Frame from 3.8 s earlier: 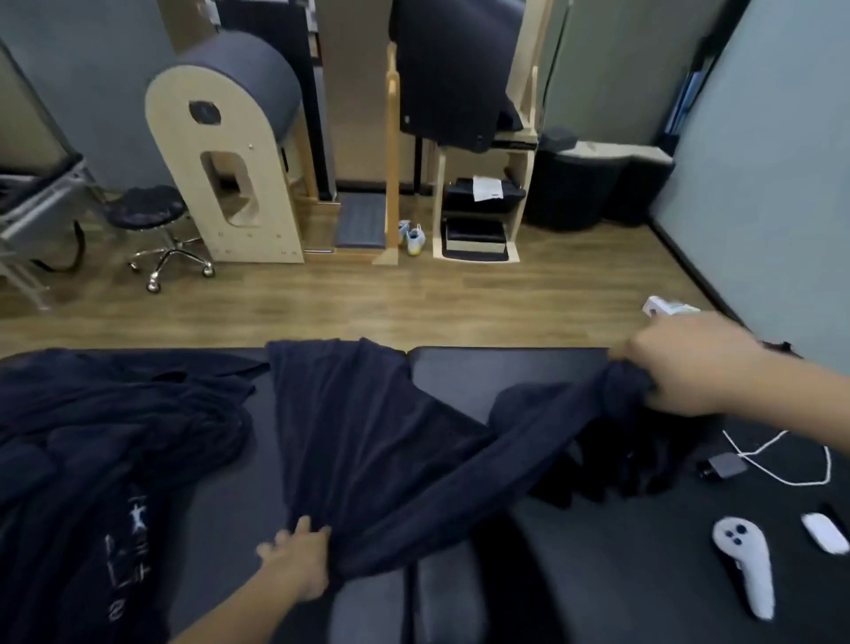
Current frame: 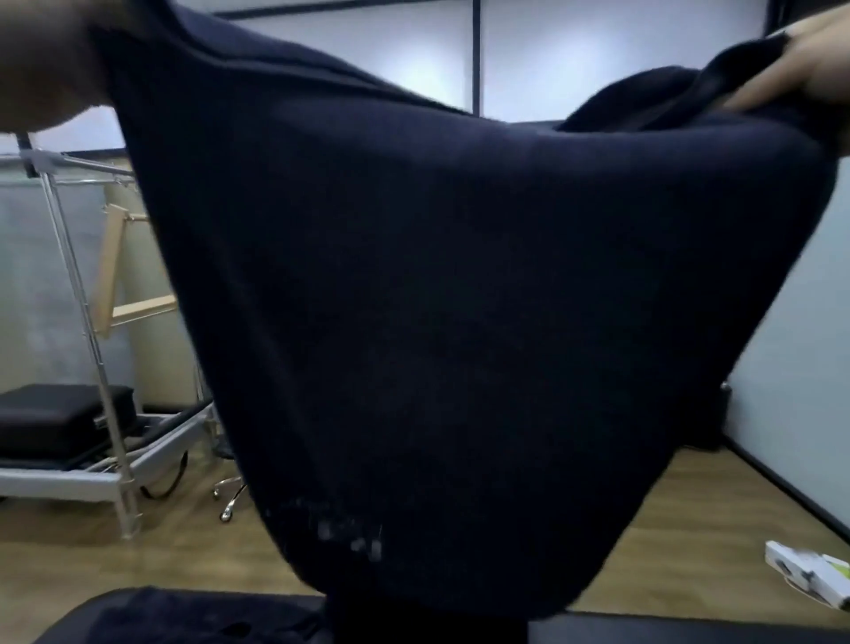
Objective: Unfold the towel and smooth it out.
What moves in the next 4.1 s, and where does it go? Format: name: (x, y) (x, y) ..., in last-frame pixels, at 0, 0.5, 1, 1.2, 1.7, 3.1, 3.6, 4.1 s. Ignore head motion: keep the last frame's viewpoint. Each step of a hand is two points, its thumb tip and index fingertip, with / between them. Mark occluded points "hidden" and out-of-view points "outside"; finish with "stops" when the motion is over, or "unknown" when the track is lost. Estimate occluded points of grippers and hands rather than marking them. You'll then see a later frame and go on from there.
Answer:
navy towel with white logo: hidden hidden outside outside (437, 617) (399, 579) (466, 520) (497, 444)

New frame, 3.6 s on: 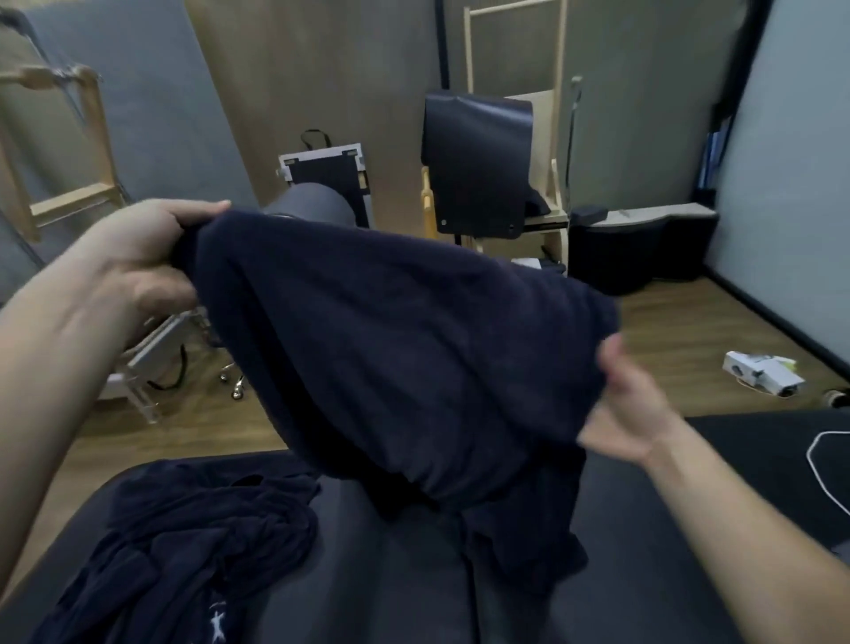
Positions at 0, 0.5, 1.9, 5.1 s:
navy towel with white logo: (425, 365) (456, 282) (473, 296) hidden
right hand: (589, 330)/(517, 336) (594, 123)/(572, 124) (770, 21)/(729, 32) unknown

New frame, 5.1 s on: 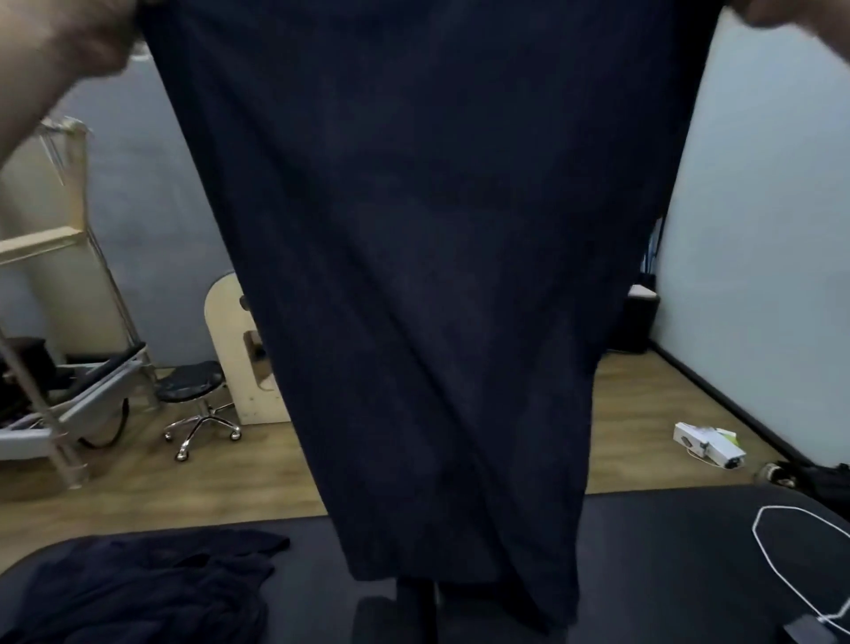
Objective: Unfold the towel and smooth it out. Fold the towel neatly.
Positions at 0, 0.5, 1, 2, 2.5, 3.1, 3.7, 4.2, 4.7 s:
navy towel with white logo: hidden hidden (450, 332) (448, 337) hidden hidden outside outside outside

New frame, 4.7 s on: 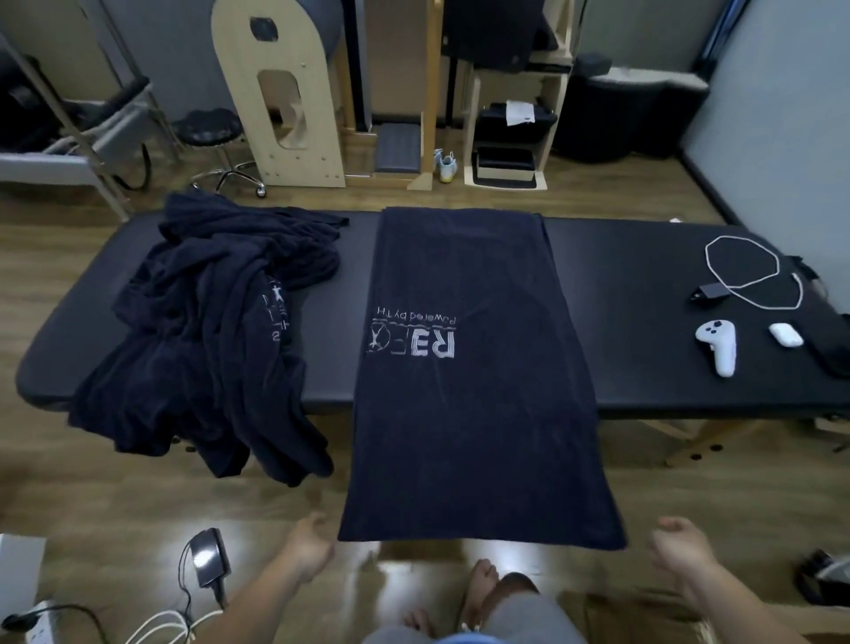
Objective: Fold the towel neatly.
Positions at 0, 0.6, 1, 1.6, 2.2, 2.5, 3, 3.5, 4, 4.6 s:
navy towel with white logo: (471, 372) (471, 372) (471, 372) (465, 360) (453, 325) (458, 324) (460, 311) (464, 319) stops
left hand: (325, 548)/(321, 514) (388, 351)/(383, 344) (390, 303)/(378, 293) (373, 243)/(377, 246) (373, 208)/(374, 195) (385, 204)/(383, 210) (372, 208)/(370, 216) (455, 270)/(450, 254) (415, 284)/(399, 269) (375, 367)/(353, 357)
right hand: (648, 545)/(654, 532) (537, 321)/(539, 316) (517, 284)/(520, 282) (525, 258)/(548, 252) (520, 210)/(522, 211) (516, 211)/(518, 218) (520, 211)/(526, 214) (464, 271)/(460, 259) (497, 290)/(498, 275) (550, 385)/(562, 365)

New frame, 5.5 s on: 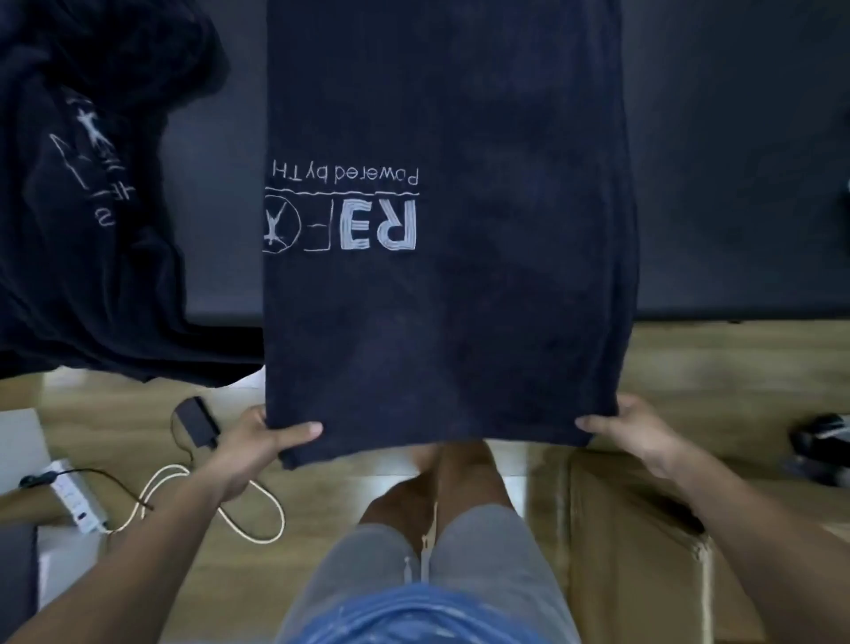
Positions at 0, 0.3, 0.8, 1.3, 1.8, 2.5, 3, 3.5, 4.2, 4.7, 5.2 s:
navy towel with white logo: (445, 219) (458, 245) (450, 268) (451, 153) (449, 153) (446, 166) (438, 204) (456, 137) (443, 198) (443, 229) (452, 151)
left hand: (331, 432)/(318, 419) (298, 460)/(297, 433) (259, 550)/(271, 513) (106, 79)/(173, 109) (271, 238)/(272, 243) (283, 260)/(263, 255) (219, 321)/(249, 263) (213, 167)/(220, 177) (270, 273)/(262, 284) (204, 250)/(221, 257) (243, 88)/(248, 109)
right hand: (578, 422)/(576, 399) (617, 437)/(617, 417) (659, 530)/(633, 505) (774, 98)/(736, 106) (617, 238)/(622, 251) (604, 260)/(605, 266) (685, 348)/(660, 322) (680, 150)/(678, 175) (592, 276)/(604, 266) (682, 230)/(679, 238) (594, 113)/(620, 128)

